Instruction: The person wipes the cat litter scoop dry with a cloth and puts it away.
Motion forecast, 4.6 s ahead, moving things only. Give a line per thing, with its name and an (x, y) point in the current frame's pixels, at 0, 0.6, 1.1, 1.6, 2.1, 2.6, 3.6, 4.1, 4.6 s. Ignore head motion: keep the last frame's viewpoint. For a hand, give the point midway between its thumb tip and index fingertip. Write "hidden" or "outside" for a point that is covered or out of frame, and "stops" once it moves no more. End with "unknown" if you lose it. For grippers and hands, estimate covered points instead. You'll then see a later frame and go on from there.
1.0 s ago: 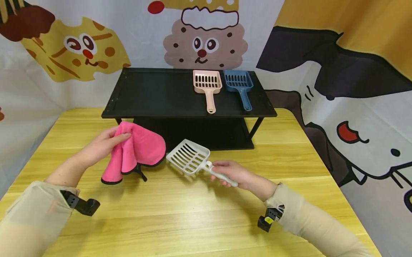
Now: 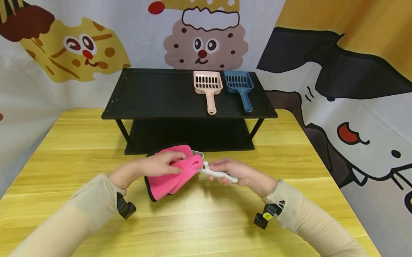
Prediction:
white cat litter scoop: (202, 166) (197, 162) (196, 165) (194, 165) (192, 162) (201, 162) (196, 150) (196, 154) (197, 173)
pink cloth with black trim: (174, 173) (164, 160) (164, 156) (176, 158) (171, 152) (156, 151) (165, 156) (159, 153) (161, 146)
left hand: (187, 168) (174, 163) (175, 144) (191, 153) (184, 145) (163, 135) (173, 141) (165, 136) (165, 135)
right hand: (208, 170) (210, 168) (210, 169) (203, 167) (205, 165) (217, 167) (204, 159) (206, 164) (218, 176)

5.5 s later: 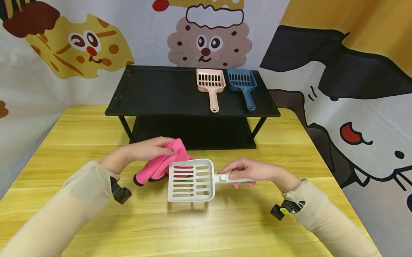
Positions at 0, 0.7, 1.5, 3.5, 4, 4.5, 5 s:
white cat litter scoop: (203, 180) (202, 172) (215, 165) (180, 98) (183, 101) (179, 91) (179, 91)
pink cloth with black trim: (165, 161) (179, 162) (172, 164) hidden (139, 154) stops
left hand: (177, 154) (192, 151) (183, 148) unknown
right hand: (225, 178) (226, 169) (238, 165) (189, 109) (192, 119) (182, 111) (185, 118)

